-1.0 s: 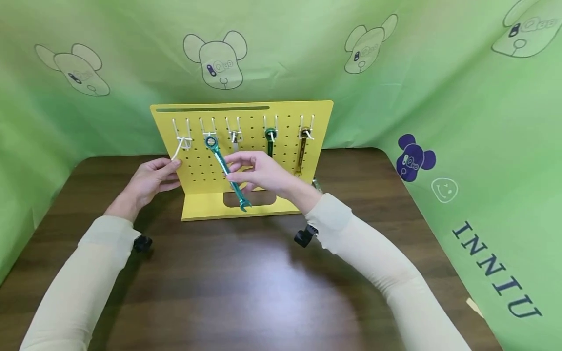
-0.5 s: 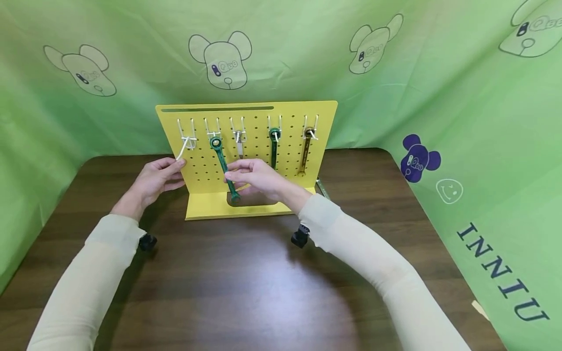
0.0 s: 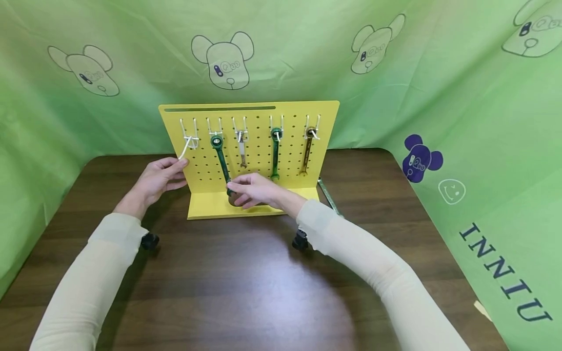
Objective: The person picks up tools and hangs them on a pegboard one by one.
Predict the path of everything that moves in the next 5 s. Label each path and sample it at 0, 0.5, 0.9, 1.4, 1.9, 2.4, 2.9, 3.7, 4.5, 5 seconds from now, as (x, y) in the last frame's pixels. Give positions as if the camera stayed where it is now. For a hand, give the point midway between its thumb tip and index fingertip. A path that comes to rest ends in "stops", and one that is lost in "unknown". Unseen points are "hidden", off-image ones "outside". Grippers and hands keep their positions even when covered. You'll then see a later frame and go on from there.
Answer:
green ratchet wrench: (225, 169) (221, 157) stops
silver combination wrench: (329, 198) (329, 198) (329, 198) (329, 198) (329, 198) (329, 198) (329, 198) (330, 201) (337, 199) (344, 206)
right hand: (242, 185) (247, 191) (250, 191) (281, 185) (341, 181) (342, 190) (340, 193) (340, 195) (345, 195) (351, 202)

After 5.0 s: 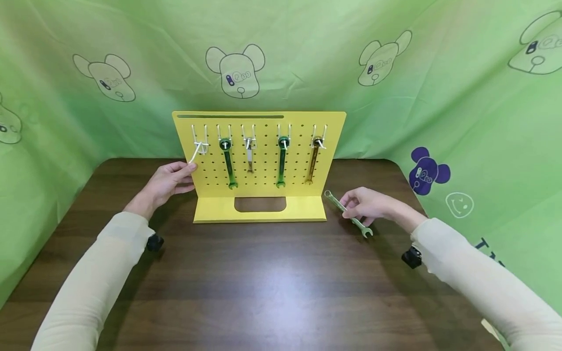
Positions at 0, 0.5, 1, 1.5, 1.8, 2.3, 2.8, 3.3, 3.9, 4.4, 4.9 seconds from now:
silver combination wrench: (349, 214) (323, 212) (270, 200) (228, 193) (217, 187) (218, 184) (211, 183) (211, 180) (211, 167) stops
right hand: (356, 211) (329, 211) (280, 200) (240, 194) (229, 187) (231, 188) (230, 195) (230, 200) (229, 191) (223, 190) unknown

